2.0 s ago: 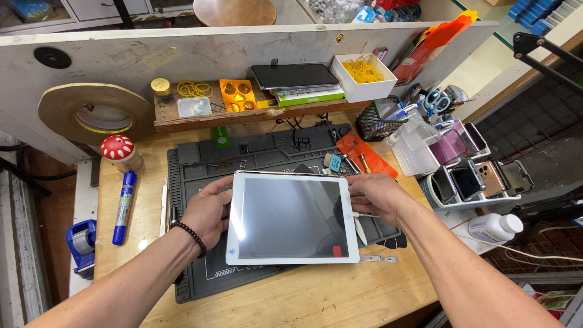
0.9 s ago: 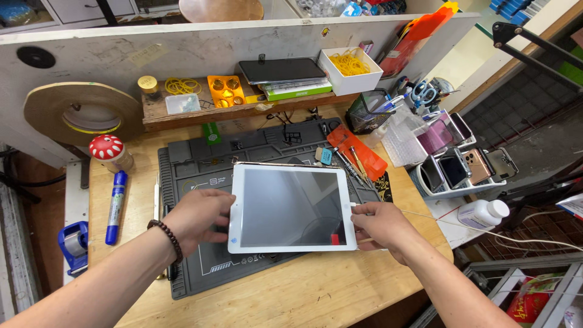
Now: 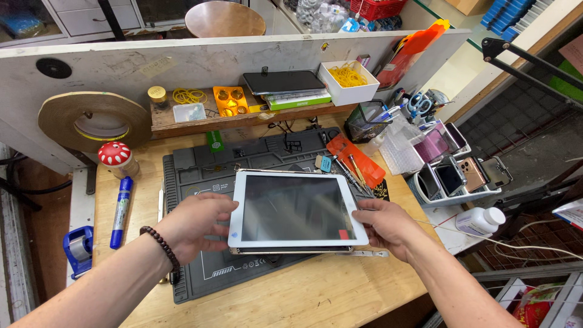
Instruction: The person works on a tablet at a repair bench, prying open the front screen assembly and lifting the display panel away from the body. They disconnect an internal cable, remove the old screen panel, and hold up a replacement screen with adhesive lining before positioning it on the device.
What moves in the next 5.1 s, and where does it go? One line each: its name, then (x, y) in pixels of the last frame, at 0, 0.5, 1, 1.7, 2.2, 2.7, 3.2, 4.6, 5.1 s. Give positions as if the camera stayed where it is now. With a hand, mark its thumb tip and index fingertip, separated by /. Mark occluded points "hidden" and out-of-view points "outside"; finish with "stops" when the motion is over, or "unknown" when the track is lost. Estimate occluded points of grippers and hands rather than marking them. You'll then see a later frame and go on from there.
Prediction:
white-framed tablet front glass: (295, 209) (296, 169) (292, 170) (285, 163) (278, 166) (277, 164) (281, 160) (290, 162) (290, 162)
tablet LCD panel with silver back: hidden (279, 215) (279, 215) (279, 215) (266, 214) (267, 211) (273, 210) (279, 188) (284, 179)
left hand: (236, 204)/(236, 204) (212, 138)/(227, 147) (229, 150)/(236, 158) (227, 143)/(231, 152) (219, 145)/(224, 154) (218, 144)/(223, 153) (224, 140)/(227, 153) (235, 141)/(238, 150) (234, 139)/(238, 148)
right hand: (354, 214)/(355, 205) (365, 164)/(357, 168) (372, 166)/(356, 172) (331, 219)/(333, 228) (321, 219)/(324, 230) (318, 219)/(324, 224) (324, 229)/(329, 231) (342, 190)/(339, 180) (343, 178)/(340, 172)

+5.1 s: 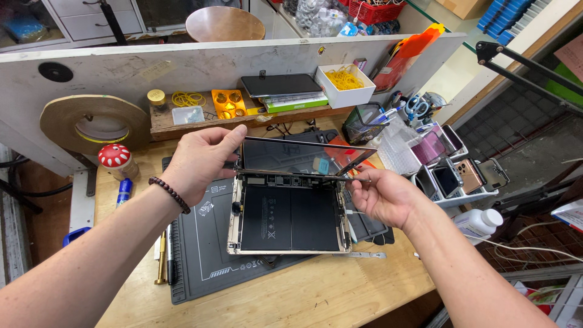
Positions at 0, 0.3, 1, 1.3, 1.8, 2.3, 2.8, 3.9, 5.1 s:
white-framed tablet front glass: (302, 157) (304, 151) (302, 144) (302, 140) (306, 133) (310, 127) (314, 129) stops
tablet LCD panel with silver back: (296, 175) (296, 168) (297, 163) (296, 158) (300, 153) (305, 148) stops
left hand: (243, 131)/(247, 142) (243, 130)/(248, 144) (246, 136)/(247, 138) (246, 129)/(246, 135) (255, 119)/(256, 127) (267, 141)/(262, 133) (274, 144)/(273, 139) (274, 141)/(275, 136) (275, 140)/(277, 136)
right hand: (358, 176)/(354, 170) (359, 163)/(354, 163) (367, 157)/(357, 160) (357, 184)/(361, 178) (348, 153)/(347, 143) (352, 149)/(350, 142) (357, 150)/(354, 145) (334, 191)/(332, 179) (321, 186)/(318, 175)

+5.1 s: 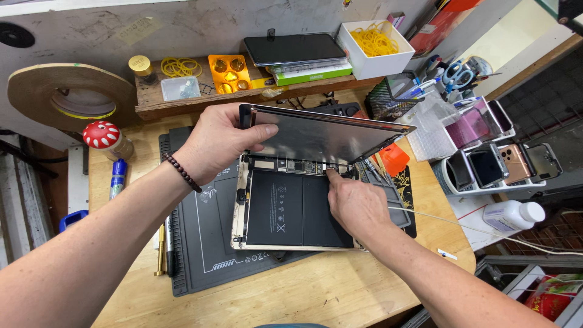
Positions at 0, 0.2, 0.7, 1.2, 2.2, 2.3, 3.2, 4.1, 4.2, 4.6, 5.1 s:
white-framed tablet front glass: (326, 117) (322, 115) (319, 123) (318, 120) (314, 122) (315, 121) (320, 125) (324, 126) (324, 125) (324, 120) (323, 113)
tablet LCD panel with silver back: (319, 138) (316, 138) (313, 146) (313, 144) (308, 150) (307, 150) (313, 153) (316, 155) (316, 154) (317, 151) (316, 147)
white charging cable: (487, 233) (487, 233) (487, 233) (487, 233) (483, 238) (485, 239) (500, 245) (532, 255) (540, 261) (514, 275) (514, 275)
left hand: (270, 130)/(274, 124) (267, 130)/(270, 125) (264, 138)/(267, 133) (265, 136)/(268, 130) (258, 139)/(263, 132) (257, 140)/(262, 133) (263, 143)/(266, 136) (268, 145)/(270, 136) (268, 143)/(270, 134) (267, 141)/(269, 131) (267, 134)/(268, 125)
right hand: (332, 187)/(329, 171) (333, 192)/(332, 172) (332, 191)/(325, 173) (331, 194)/(329, 177) (370, 205)/(369, 199) (370, 211)/(366, 205) (374, 222)/(374, 217) (411, 208)/(412, 204) (416, 207)/(418, 197) (384, 195)/(385, 189) (348, 191)/(348, 182)

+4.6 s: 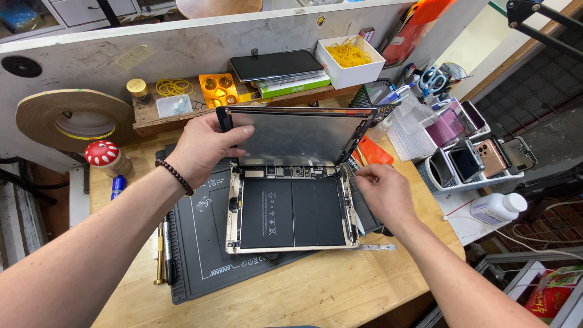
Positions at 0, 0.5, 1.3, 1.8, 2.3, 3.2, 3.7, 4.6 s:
flat metal pry tool: (378, 247) (378, 247) (378, 247) (378, 247) (378, 247) (378, 247) (378, 247) (358, 250)
left hand: (248, 130)/(251, 123) (248, 124)/(249, 118) (250, 129)/(251, 123) (248, 130)/(248, 125) (247, 131)/(248, 126) (242, 133)/(243, 129) (246, 133)/(248, 126) (233, 113)/(242, 132)
right hand: (359, 178)/(360, 173) (327, 176)/(326, 169) (328, 176)/(325, 174) (326, 180)/(326, 175) (331, 178)/(333, 176) (325, 186)/(324, 184) (325, 184)/(328, 179) (356, 256)/(356, 245)

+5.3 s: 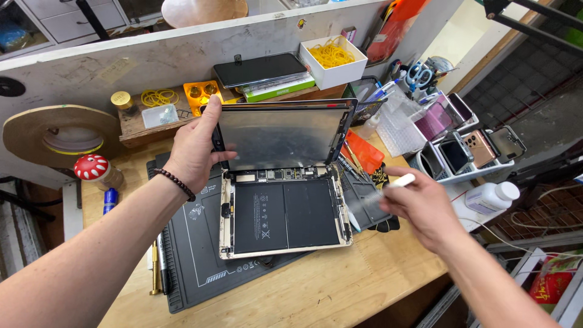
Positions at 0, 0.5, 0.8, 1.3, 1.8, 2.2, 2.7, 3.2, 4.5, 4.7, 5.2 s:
white-framed tablet front glass: (284, 105) (275, 102) stops
tablet LCD panel with silver back: (281, 138) (270, 136) stops
flat metal pry tool: (387, 190) (338, 174) (332, 176) (336, 182) (334, 179) (334, 180) (336, 180) (335, 181) (336, 173) (335, 170) (349, 185)
left hand: (212, 99)/(233, 121) (202, 96)/(223, 119) stops
right hand: (390, 189)/(386, 180) (347, 175)/(346, 170) (342, 175)/(341, 172) (349, 182)/(347, 181) (347, 180)/(345, 177) (346, 179)/(344, 178) (348, 179)/(346, 179) (348, 182)/(346, 181) (349, 170)/(345, 170) (349, 166)/(345, 167) (369, 172)/(366, 174)

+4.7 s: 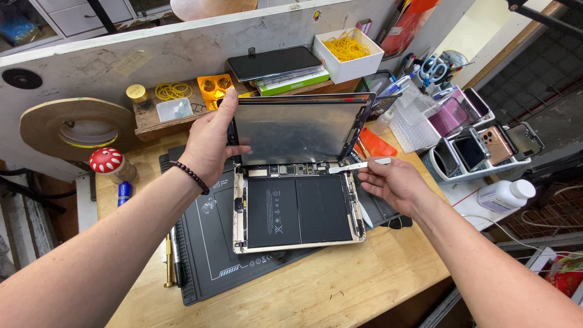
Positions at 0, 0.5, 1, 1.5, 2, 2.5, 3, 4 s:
white-framed tablet front glass: (301, 97) (302, 96) (302, 97) (294, 89) (292, 88) (279, 87) (261, 89) (280, 86)
tablet LCD panel with silver back: (294, 132) (295, 130) (296, 129) (288, 119) (287, 119) (275, 120) (259, 120) (277, 118)
flat metal pry tool: (360, 166) (374, 182) (357, 204) stops
left hand: (229, 91)/(248, 115) (229, 88)/(249, 114) (231, 91)/(249, 112) (223, 83)/(245, 106) (222, 84)/(245, 107) (208, 83)/(236, 101) (194, 87)/(225, 106) (206, 81)/(240, 100)
right hand: (373, 161)/(369, 162) (396, 168)/(391, 170) (374, 176)/(375, 170) (330, 162)/(339, 151) (323, 165)/(326, 152) (287, 181)/(295, 162) (270, 182)/(277, 163) (290, 182)/(302, 162)

